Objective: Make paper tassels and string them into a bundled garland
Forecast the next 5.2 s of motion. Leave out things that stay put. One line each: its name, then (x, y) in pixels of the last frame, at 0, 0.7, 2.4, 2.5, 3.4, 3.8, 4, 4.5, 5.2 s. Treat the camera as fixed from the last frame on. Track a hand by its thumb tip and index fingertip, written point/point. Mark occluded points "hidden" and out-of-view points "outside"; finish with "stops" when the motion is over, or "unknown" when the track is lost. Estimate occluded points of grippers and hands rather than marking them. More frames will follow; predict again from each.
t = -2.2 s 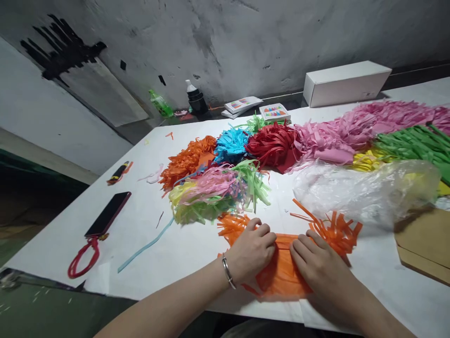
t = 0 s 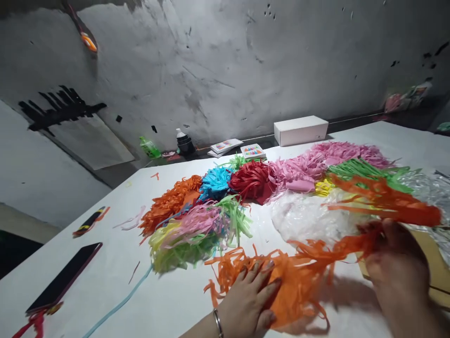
orange fringed tissue paper tassel: hidden (279, 261) (304, 257) (318, 258) (329, 270) (328, 269) (328, 269) (327, 270) (334, 268)
orange fringed tissue paper tassel: (285, 286) (247, 253) (247, 253) (247, 253) hidden hidden hidden hidden hidden
clear plastic bag: (320, 219) (320, 219) (320, 219) (320, 219) (334, 235) (334, 236) (334, 236) (336, 233) (338, 233)
left hand: (275, 318)/(283, 280) (279, 251)/(283, 255) unknown

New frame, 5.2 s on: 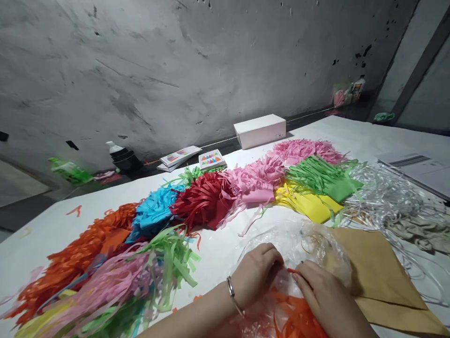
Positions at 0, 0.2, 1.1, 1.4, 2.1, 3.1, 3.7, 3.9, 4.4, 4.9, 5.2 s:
orange fringed tissue paper tassel: (297, 315) (292, 312) (289, 314) (288, 314) (287, 307) (288, 308) (288, 320) (286, 322) (283, 329) (283, 334) (282, 336)
left hand: (280, 266)/(283, 269) (283, 261)/(278, 267) (284, 271)/(283, 272) (281, 273)/(281, 270) (283, 273)/(285, 274) (282, 273)/(280, 269) (285, 281)/(280, 276) (288, 283)/(280, 273) (289, 284)/(282, 277) (291, 286)/(284, 284) (290, 288)/(284, 290)
right hand: (297, 273)/(295, 287) (296, 273)/(288, 275) (297, 291)/(299, 308) (297, 292)/(300, 307) (296, 291)/(297, 305) (294, 286)/(294, 300) (295, 285)/(289, 295) (294, 287)/(283, 289) (293, 289)/(284, 297) (294, 294)/(289, 310) (289, 293)/(288, 311)

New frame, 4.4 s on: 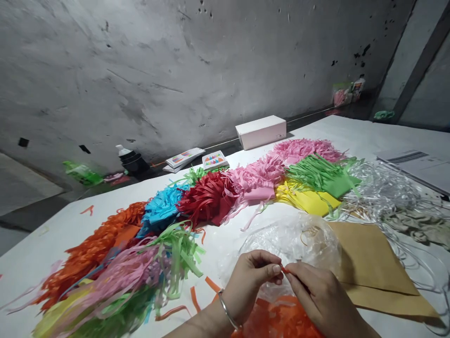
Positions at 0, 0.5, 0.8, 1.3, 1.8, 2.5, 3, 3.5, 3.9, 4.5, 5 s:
orange fringed tissue paper tassel: (283, 315) (283, 319) (282, 322) (282, 322) (282, 323) (292, 313) (291, 260) (259, 298) (170, 306) (127, 305) (127, 305)
left hand: (286, 269)/(280, 264) (287, 270)/(282, 270) (287, 273)/(282, 276) (288, 274)/(281, 273) (290, 274)/(283, 276) (281, 285)/(286, 286) (282, 286)/(276, 275) (187, 296)/(201, 291) outside/(72, 327) outside outside
right hand: (291, 275)/(282, 283) (292, 280)/(287, 294) (287, 279)/(287, 296) (288, 277)/(286, 292) (287, 276)/(287, 293) (284, 279)/(283, 292) unknown

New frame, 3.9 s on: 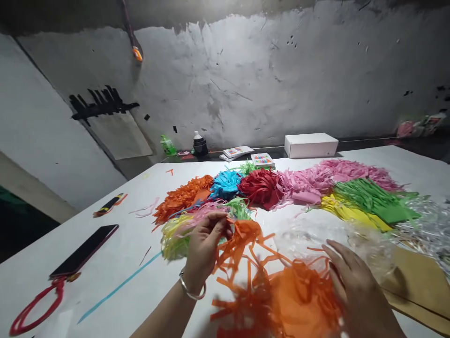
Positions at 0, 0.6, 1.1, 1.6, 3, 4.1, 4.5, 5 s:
orange fringed tissue paper tassel: (240, 242) (214, 231) stops
orange fringed tissue paper tassel: (292, 305) (278, 294) (279, 297) (278, 299) (269, 304) (272, 306) (268, 304) (279, 308)
left hand: (226, 219)/(225, 217) (285, 332)/(291, 315) (273, 326)/(280, 326) (257, 287)/(257, 302) (253, 295)/(255, 302) (260, 297)/(262, 305) (266, 299)/(266, 308) (261, 295)/(262, 301)
right hand: (328, 272)/(315, 251) (289, 320)/(279, 306) outside/(282, 326) (294, 288)/(295, 301) (286, 297)/(281, 296) (289, 299)/(281, 302) (275, 299)/(271, 315) (298, 300)/(294, 308)

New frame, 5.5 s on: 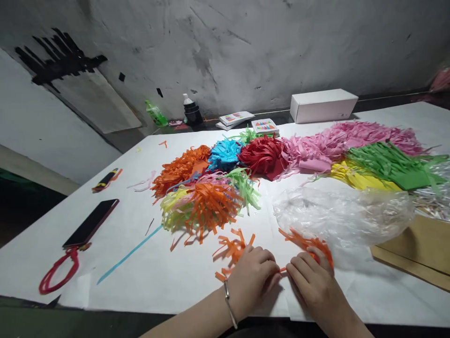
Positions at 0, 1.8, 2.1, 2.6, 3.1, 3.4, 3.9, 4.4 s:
orange fringed tissue paper tassel: (283, 269) (327, 230) (322, 226) (328, 224) (332, 220) (333, 222) (332, 226) (334, 227)
clear plastic bag: (343, 216) (343, 216) (348, 217) (354, 205) stops
left hand: (278, 270)/(281, 274) (319, 240)/(316, 241) (292, 207)/(297, 210) (307, 205)/(310, 207) (319, 212)/(316, 211) (317, 218)/(322, 217) (313, 221)/(322, 219) (317, 218)/(322, 219)
right hand: (293, 270)/(287, 275) (321, 220)/(320, 231) (322, 222)/(321, 235) (325, 218)/(320, 228) (326, 217)/(320, 227) (326, 219)/(323, 231) (326, 222)/(320, 233) (323, 225)/(317, 233)

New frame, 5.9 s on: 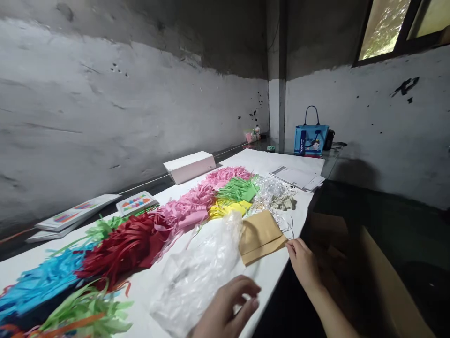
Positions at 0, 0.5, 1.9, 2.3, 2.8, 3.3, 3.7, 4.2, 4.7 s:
bundle of white ribbons: (269, 195) (269, 196) (266, 240) (249, 253) (239, 259) (238, 257) (237, 256) (243, 273) (273, 241)
single white ribbon: (288, 237) (283, 251) (138, 330) outside (199, 298) (186, 285) (160, 283) (167, 288) (130, 316)
left hand: (275, 288)/(274, 293) (297, 281)/(287, 288) (129, 331)/outside outside (217, 283)/(220, 287) (213, 282)/(207, 285) (176, 269)/(172, 277) (189, 294)/(188, 283) (115, 314)/(133, 335)
right hand: (289, 244)/(288, 250) (297, 315)/(273, 279) (232, 259)/(233, 266) (230, 254)/(225, 254) (229, 278)/(219, 274) (228, 274)/(219, 271) (248, 248)/(242, 238) (243, 249)/(225, 238) (237, 257)/(225, 235)

